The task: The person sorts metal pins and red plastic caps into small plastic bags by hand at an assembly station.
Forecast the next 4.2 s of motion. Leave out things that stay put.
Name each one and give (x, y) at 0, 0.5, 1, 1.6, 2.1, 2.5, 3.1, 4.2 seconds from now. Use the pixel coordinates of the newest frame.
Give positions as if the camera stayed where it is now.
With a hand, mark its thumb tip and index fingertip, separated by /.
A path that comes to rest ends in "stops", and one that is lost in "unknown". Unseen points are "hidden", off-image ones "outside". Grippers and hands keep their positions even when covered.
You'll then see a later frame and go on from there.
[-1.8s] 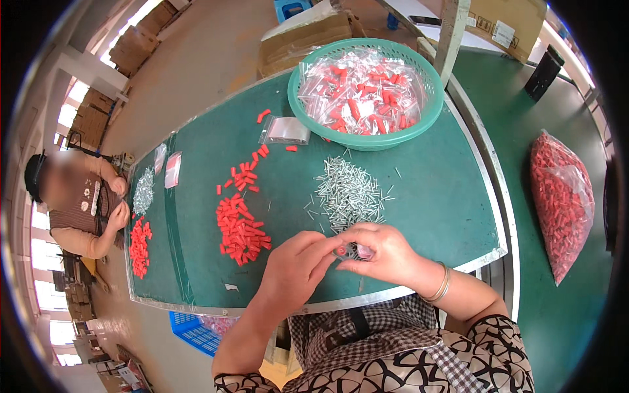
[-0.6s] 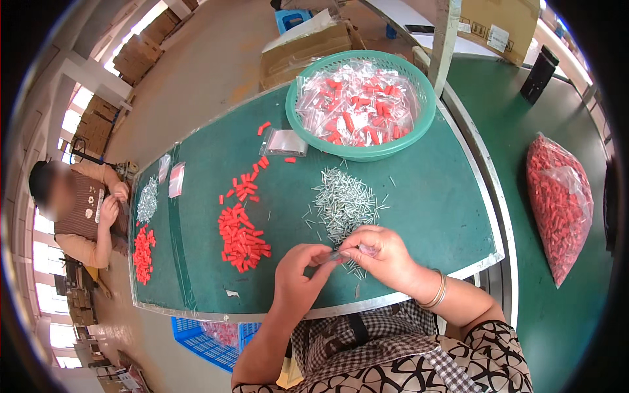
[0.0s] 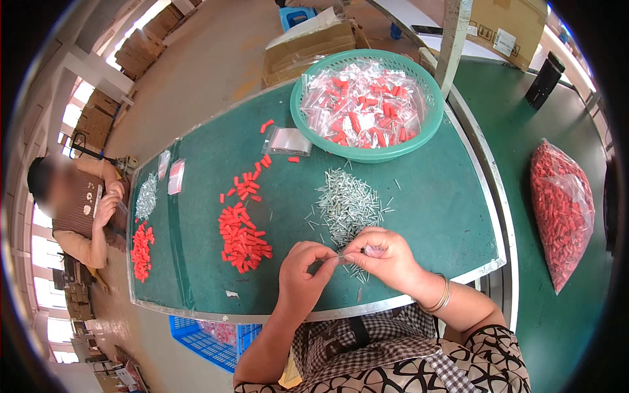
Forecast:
small clear zip bag: (341, 258) (336, 258) (340, 261) (341, 257) (341, 256) (343, 256) (331, 230) hidden
bunch of empty zip bags: (374, 252) (372, 250) (370, 252) (373, 251) (374, 248) (375, 254) (386, 246) (392, 234)
left hand: (335, 262)/(331, 257) (327, 263)/(324, 258) (330, 263)/(329, 260) (336, 261)/(335, 260) (332, 262)/(330, 259) (337, 258)/(335, 257) (313, 231)/(312, 232) (371, 246)/(368, 241)
right hand: (347, 259)/(348, 255) (347, 257)/(348, 256) (345, 261)/(344, 258) (347, 258)/(345, 257) (349, 254)/(347, 257) (350, 258)/(349, 253) (371, 222)/(365, 227) (386, 213)/(371, 189)

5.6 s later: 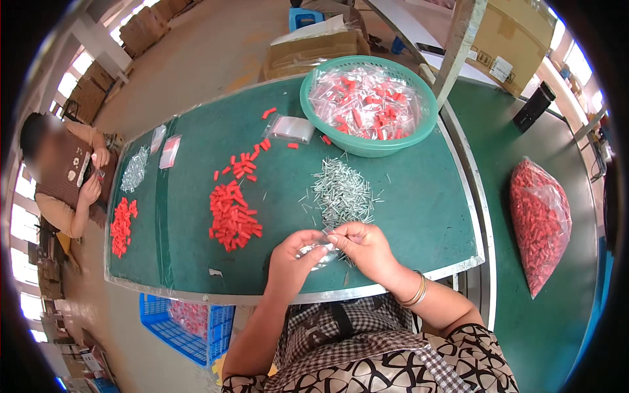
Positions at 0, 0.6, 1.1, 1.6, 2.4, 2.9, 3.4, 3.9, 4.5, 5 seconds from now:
small clear zip bag: (320, 251) (319, 251) (317, 249) (313, 241) (321, 240) (328, 254) (333, 252) (332, 253) (333, 247) (335, 242)
bunch of empty zip bags: (355, 239) hidden hidden (346, 256) (341, 260) (347, 256) (353, 253) (354, 253) (353, 248) (356, 244)
left hand: (321, 246)/(321, 234) (315, 243)/(317, 243) (310, 242)/(312, 242) (320, 252)/(311, 247) (311, 244)/(306, 226) (318, 250)/(308, 217) (302, 213)/(304, 207) (302, 211)/(301, 207) (297, 201)/(294, 198) (286, 199)/(283, 195)
right hand: (328, 243)/(329, 242) (323, 240)/(334, 248) (329, 248)/(328, 257) (325, 254)/(330, 254) (331, 249)/(338, 254) (327, 270)/(313, 238) (327, 275)/(322, 241) (327, 274)/(322, 241) (327, 268)/(323, 236) (328, 263)/(326, 231)

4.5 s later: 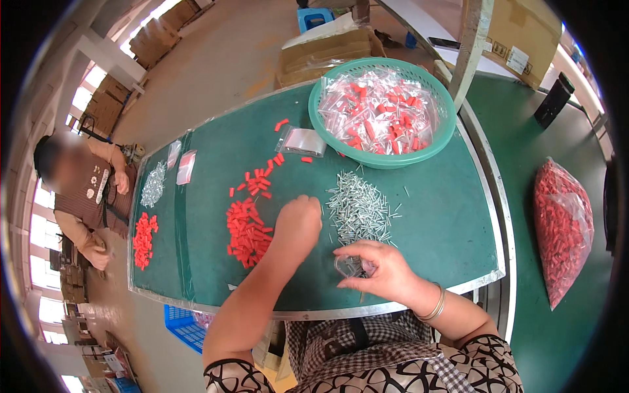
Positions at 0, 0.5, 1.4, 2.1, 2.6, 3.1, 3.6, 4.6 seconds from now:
red plastic cap: hidden hidden hidden (251, 194) (287, 221) (346, 262) (346, 262) (352, 257)
left hand: (315, 216)/(311, 213) (303, 214)/(300, 209) (244, 205)/(244, 200) (256, 195)/(256, 189) (257, 194)/(255, 191) (329, 262)/(333, 257) (343, 263)/(342, 250) (332, 262)/(339, 253)
right hand: (342, 287)/(338, 255) (344, 281)/(341, 250) (343, 282)/(340, 251) (341, 285)/(339, 258) (342, 282)/(340, 254) (338, 280)/(335, 248) (339, 279)/(338, 248) (342, 275)/(343, 242)

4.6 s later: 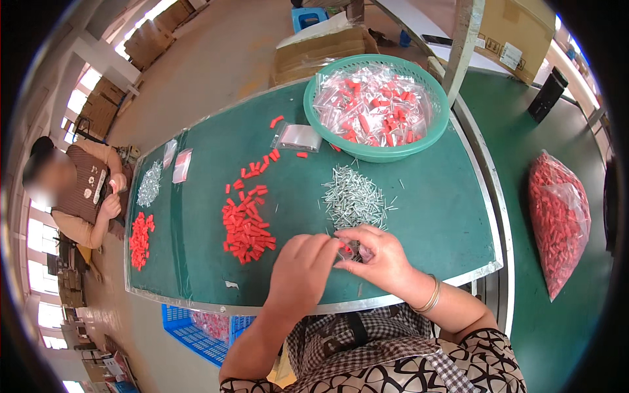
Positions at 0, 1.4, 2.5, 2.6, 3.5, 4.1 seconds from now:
bunch of empty zip bags: (366, 253) (374, 251) (384, 248) (384, 239) (379, 238) (383, 232)
red plastic cap: (347, 251) (337, 262) hidden hidden hidden hidden
left hand: (327, 255)/(334, 246) (328, 258)/(326, 255) (324, 119)/(324, 116) (350, 199)/(349, 187) (357, 236)/(360, 238) (341, 239)/(342, 243)
right hand: (338, 269)/(337, 236) (347, 256)/(346, 255) (376, 217)/(364, 214) (385, 207)/(371, 202) (380, 212)/(365, 198) (387, 209)/(372, 189)

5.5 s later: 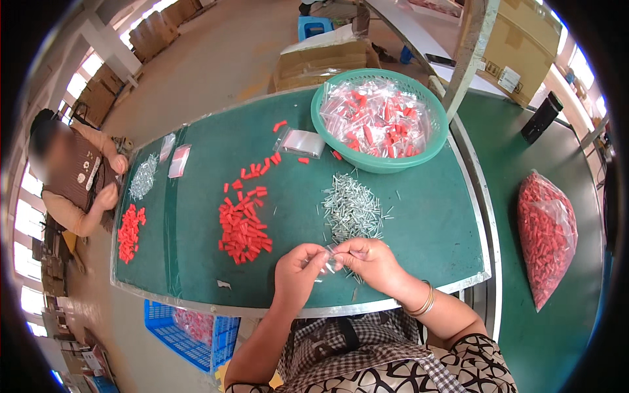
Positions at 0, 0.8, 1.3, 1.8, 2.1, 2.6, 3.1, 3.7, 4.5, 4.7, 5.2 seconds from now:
small clear zip bag: (328, 262) (331, 255) (322, 246) (337, 247) (336, 245) (337, 248) (336, 266) (334, 267) (337, 267) (337, 262) (343, 258)
bunch of empty zip bags: (359, 255) (359, 256) (359, 257) (356, 261) (355, 264) (352, 269) (351, 272) (354, 268) (356, 269) (356, 265) (356, 259)
left hand: (325, 254)/(326, 255) (323, 253)/(324, 252) (327, 258)/(324, 253) (326, 258)/(328, 254) (325, 257)/(325, 260) (323, 251)/(320, 236) (326, 265)/(317, 226) (326, 265)/(318, 233) (260, 192)/(261, 191) (257, 193)/(257, 193) (330, 261)/(335, 250)
right hand: (335, 258)/(334, 257) (339, 253)/(337, 258) (338, 256)/(338, 255) (337, 260)/(342, 261) (338, 263)/(346, 264) (340, 262)/(348, 264) (333, 283)/(327, 249) (330, 284)/(328, 252) (331, 287)/(329, 254) (332, 282)/(330, 251) (330, 275)/(330, 243)

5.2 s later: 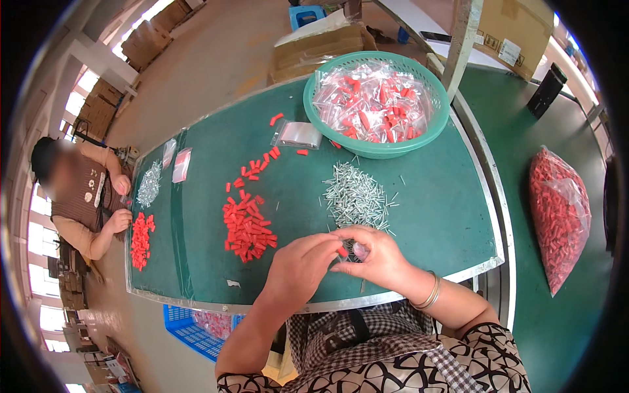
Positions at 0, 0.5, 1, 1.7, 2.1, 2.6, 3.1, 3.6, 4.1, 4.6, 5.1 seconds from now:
bunch of empty zip bags: (361, 252) (361, 253) (363, 259) (362, 262) (362, 262) (365, 256) (366, 250) (366, 252) (371, 248) (372, 248) (382, 242)
metal pins: hidden hidden hidden hidden hidden (313, 202) (340, 248) hidden hidden hidden hidden
left hand: (333, 256)/(336, 245) (341, 261)/(349, 247) (312, 209)/(311, 196) (324, 197)/(323, 190) (325, 196)/(324, 192) (309, 203)/(311, 202) (335, 251)/(339, 244) (336, 262)/(331, 250) (328, 256)/(327, 249) (335, 253)/(333, 249) (326, 249)/(324, 247)
right hand: (336, 270)/(333, 237) (336, 269)/(334, 236) (338, 277)/(334, 245) (339, 281)/(334, 248) (339, 278)/(334, 247) (339, 274)/(337, 244) (339, 266)/(339, 234) (341, 264)/(342, 233) (347, 252)/(344, 245) (348, 252)/(348, 249) (357, 244)/(353, 244)

